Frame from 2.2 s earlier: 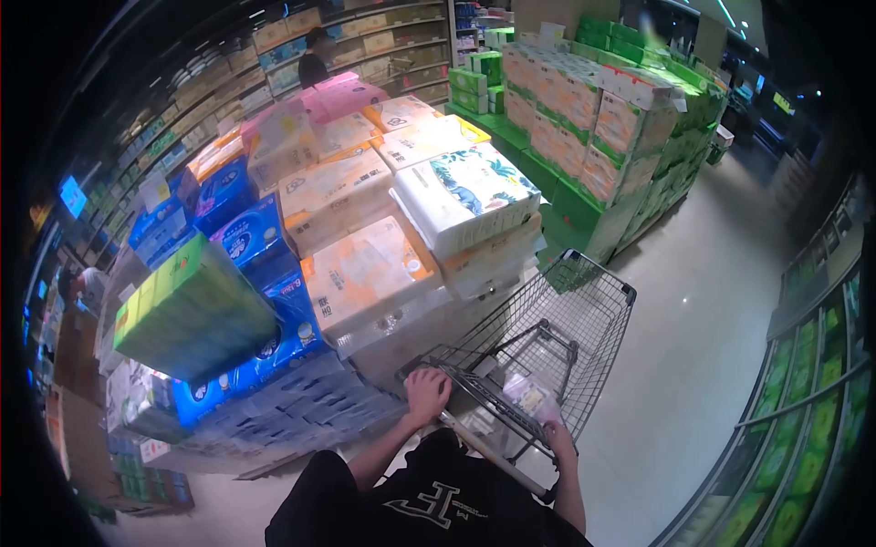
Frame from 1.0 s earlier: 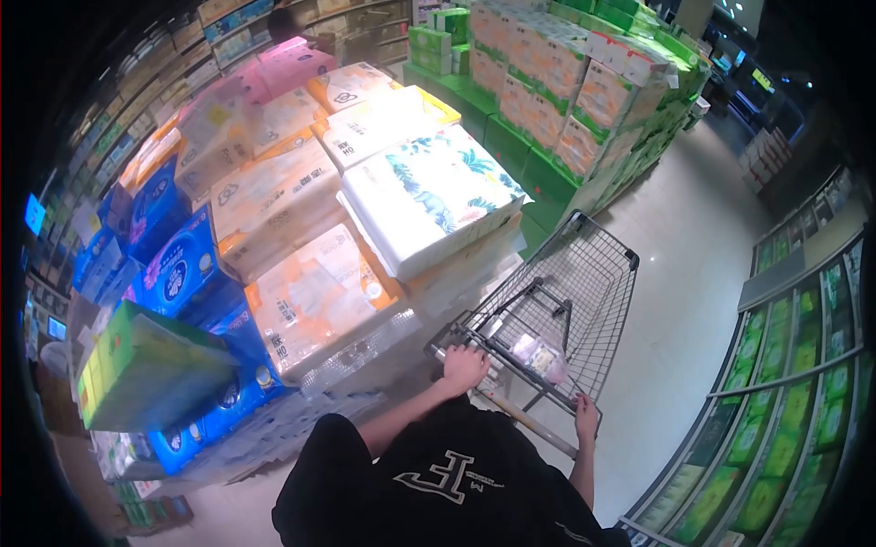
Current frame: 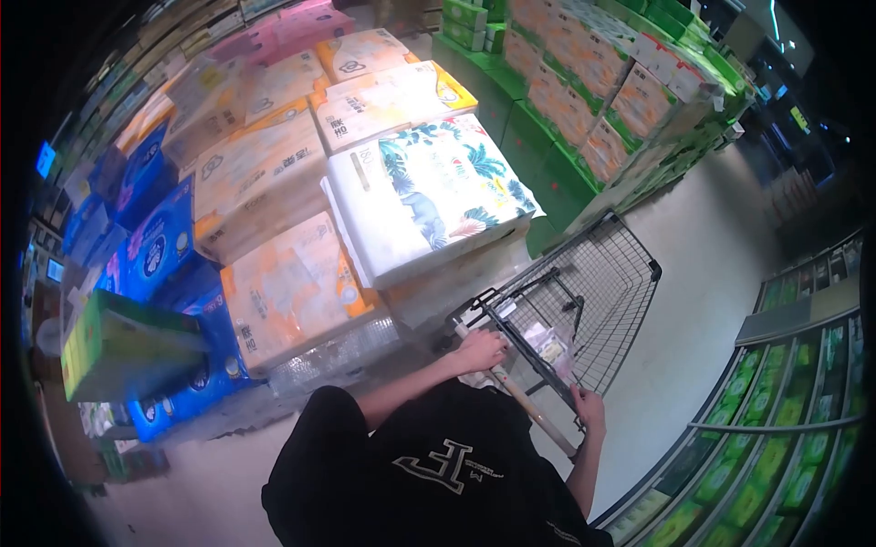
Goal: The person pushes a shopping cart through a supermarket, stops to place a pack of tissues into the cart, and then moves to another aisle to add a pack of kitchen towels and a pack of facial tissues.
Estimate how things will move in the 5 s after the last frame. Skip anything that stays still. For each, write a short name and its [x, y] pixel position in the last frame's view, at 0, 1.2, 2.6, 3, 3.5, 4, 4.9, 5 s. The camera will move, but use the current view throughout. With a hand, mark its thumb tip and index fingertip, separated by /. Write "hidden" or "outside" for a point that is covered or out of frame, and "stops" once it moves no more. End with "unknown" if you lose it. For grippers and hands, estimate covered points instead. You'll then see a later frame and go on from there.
metal shopping cart: [561, 315] [567, 310] [567, 310] [567, 310] [567, 310] [578, 308] stops
white tissue pack with tropical leaf print: [430, 196] [459, 203] [581, 318] [567, 325] [581, 319] [593, 324] [579, 334] [582, 331]
left hand: [502, 353]/[497, 346] [413, 270]/[375, 236] [570, 290]/[560, 288] [552, 311]/[538, 302] [560, 302]/[552, 294] [514, 348]/[516, 335] [500, 345]/[487, 345] [506, 342]/[493, 342]
right hand: [576, 385]/[579, 391] [546, 223]/[547, 208] [599, 335]/[593, 338] [581, 338]/[581, 349] [594, 347]/[598, 346] [601, 404]/[604, 392] [593, 427]/[593, 423] [597, 423]/[596, 421]

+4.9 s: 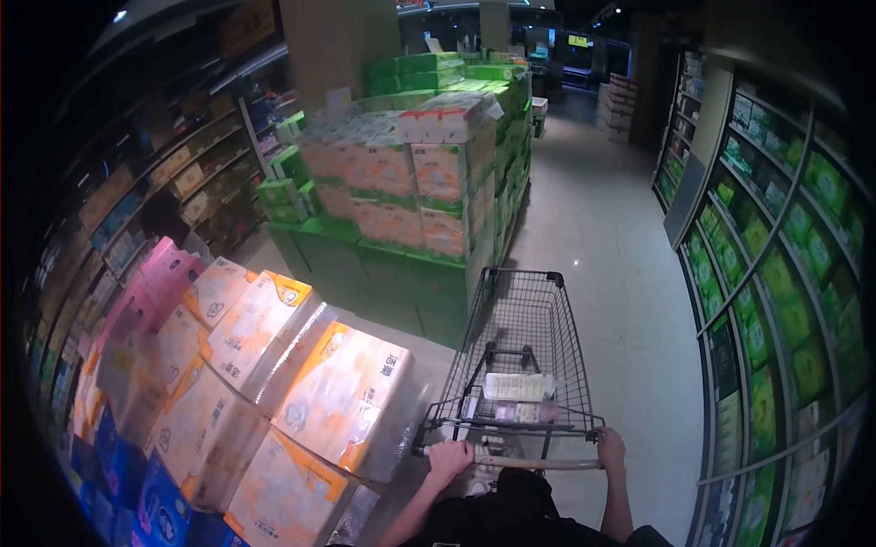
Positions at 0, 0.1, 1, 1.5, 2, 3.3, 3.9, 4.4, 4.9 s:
metal shopping cart: [517, 364] [520, 360] [532, 317] [540, 294] [546, 278] [544, 251] stops
white tissue pack with tropical leaf print: [519, 387] [520, 382] [545, 314] [557, 286] [561, 264] [542, 221] [539, 211] [539, 208] [536, 158]
left hand: [468, 444]/[460, 450] [471, 437]/[463, 445] [496, 365]/[489, 374] [511, 329]/[503, 338] [518, 298]/[510, 308] [519, 244]/[513, 254] [517, 231]/[513, 239] [518, 228]/[515, 235] [486, 138]/[471, 132]
right hand: [601, 432]/[599, 430] [601, 427]/[599, 426] [609, 363]/[609, 362] [612, 330]/[613, 328] [611, 303]/[611, 302] [598, 253]/[599, 256] [595, 245]/[596, 244] [594, 238]/[595, 239] [511, 133]/[506, 128]

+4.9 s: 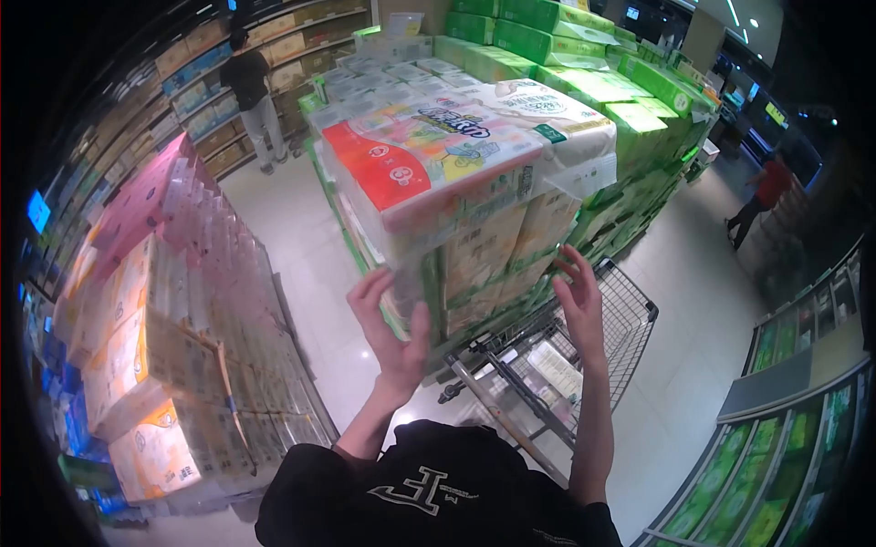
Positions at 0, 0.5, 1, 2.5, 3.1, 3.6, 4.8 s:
red and multicolored kitchen towel pack: [431, 157] [431, 157] [437, 160] [630, 365] [611, 365] [589, 374] [603, 362]
left hand: [425, 306]/[389, 275] [434, 287]/[382, 247] [451, 287]/[379, 235] [581, 383]/[586, 335] [567, 365]/[570, 341] [541, 376]/[547, 354] [549, 373]/[553, 357]
right hand: [555, 278]/[566, 249] [526, 193]/[543, 169] [529, 184]/[537, 161] [647, 426]/[638, 402] [610, 408]/[619, 394] [569, 413]/[576, 402] [573, 415]/[577, 414]

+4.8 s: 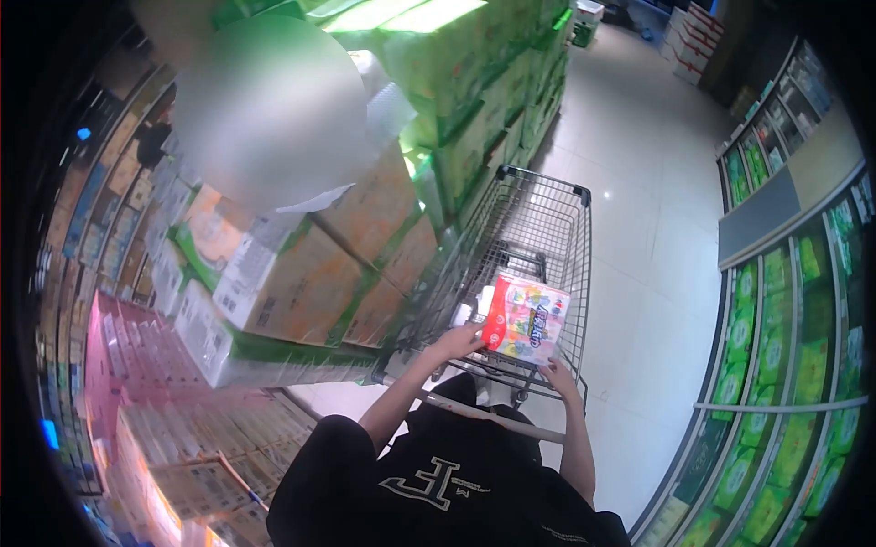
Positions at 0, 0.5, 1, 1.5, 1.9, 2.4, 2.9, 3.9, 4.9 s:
metal shopping cart: [520, 284] [517, 276] [522, 258] [537, 252] [543, 247] stops
red and multicolored kitchen towel pack: [526, 321] [552, 270] stops
white paper pack with teal label: [285, 130] [285, 130] [285, 130] [285, 130] [285, 130] [285, 130] [283, 132] [363, 86] [522, 213]
left hand: [485, 343]/[485, 322] [463, 356]/[457, 332] [474, 328]/[467, 304] [495, 310]/[487, 286] [504, 296]/[496, 275] [471, 242]/[464, 215] [323, 210]/[257, 214] [440, 195]/[328, 180] [516, 256]/[498, 245]
right hand: [540, 366]/[548, 358] [546, 355]/[548, 352] [557, 329]/[556, 327] [574, 311]/[571, 310] [541, 315]/[550, 306] [514, 249]/[509, 226] [370, 71]/[375, 66] [481, 57]/[500, 47] [539, 186]/[538, 172]

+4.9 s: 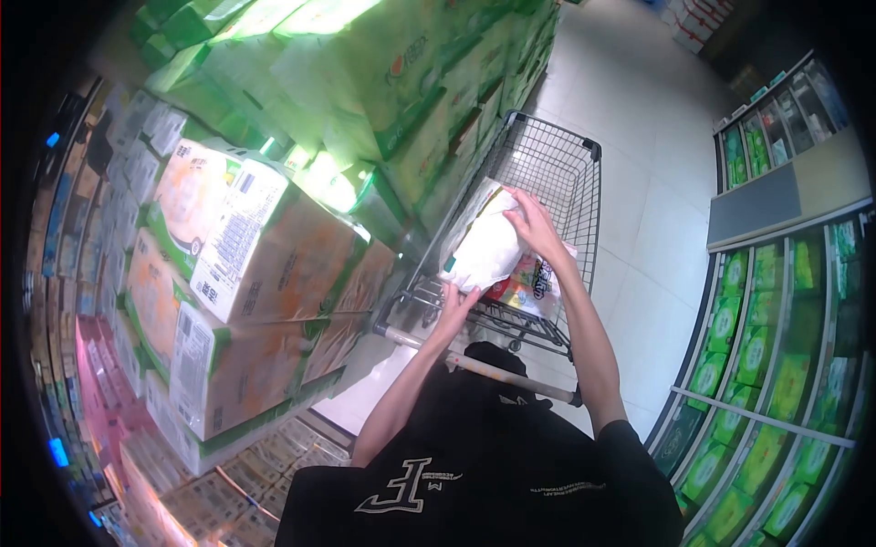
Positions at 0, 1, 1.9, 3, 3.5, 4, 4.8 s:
metal shopping cart: [523, 239] [523, 239] [514, 229] [542, 208] [552, 188] [567, 172] [577, 146]
red and multicolored kitchen towel pack: [534, 280] [534, 280] [534, 280] [552, 236] [563, 213] [573, 192] [586, 160]
white paper pack with teal label: [485, 239] [478, 244] [457, 244] [497, 211] [516, 181] [528, 150] [549, 108]
left hand: [476, 289]/[459, 267] [476, 267]/[477, 272] [435, 320]/[432, 301] [474, 276]/[474, 255] [504, 230]/[494, 220] [515, 193]/[507, 189] [538, 144]/[531, 139]
right hand: [507, 211]/[506, 189] [484, 220]/[484, 203] [563, 337]/[570, 330] [586, 309]/[593, 302] [601, 278]/[605, 275] [610, 247]/[613, 245] [624, 200]/[627, 199]

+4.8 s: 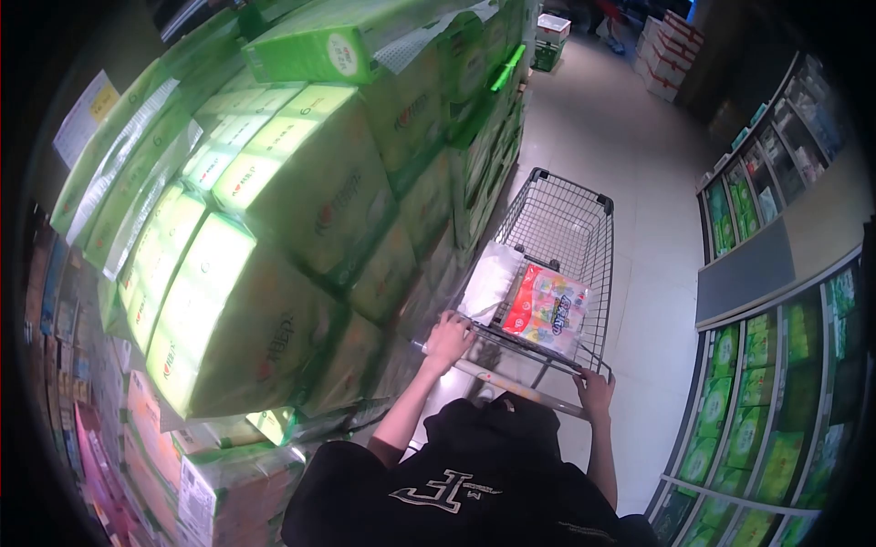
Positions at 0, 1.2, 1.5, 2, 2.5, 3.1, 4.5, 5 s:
metal shopping cart: [539, 284] [587, 213] [593, 201] [602, 186] [605, 167] [620, 154] [674, 146] [687, 143]
red and multicolored kitchen towel pack: [545, 309] [585, 246] [590, 234] [597, 216] [604, 198] [611, 187] [658, 177] [671, 171]
white paper pack with teal label: [490, 283] [544, 207] [553, 194] [564, 177] [571, 157] [586, 145] [643, 131] [661, 127]
left hand: [474, 335]/[469, 325] [527, 246]/[522, 242] [539, 229]/[534, 226] [552, 209]/[546, 207] [563, 186]/[557, 184] [573, 168]/[568, 165] [628, 139]/[623, 137] [645, 130]/[642, 129]
right hand: [576, 377]/[580, 372] [615, 293]/[618, 292] [622, 277]/[625, 276] [630, 256]/[634, 249] [635, 233]/[638, 225] [636, 217]/[640, 208] [674, 193]/[677, 193] [685, 183]/[690, 182]

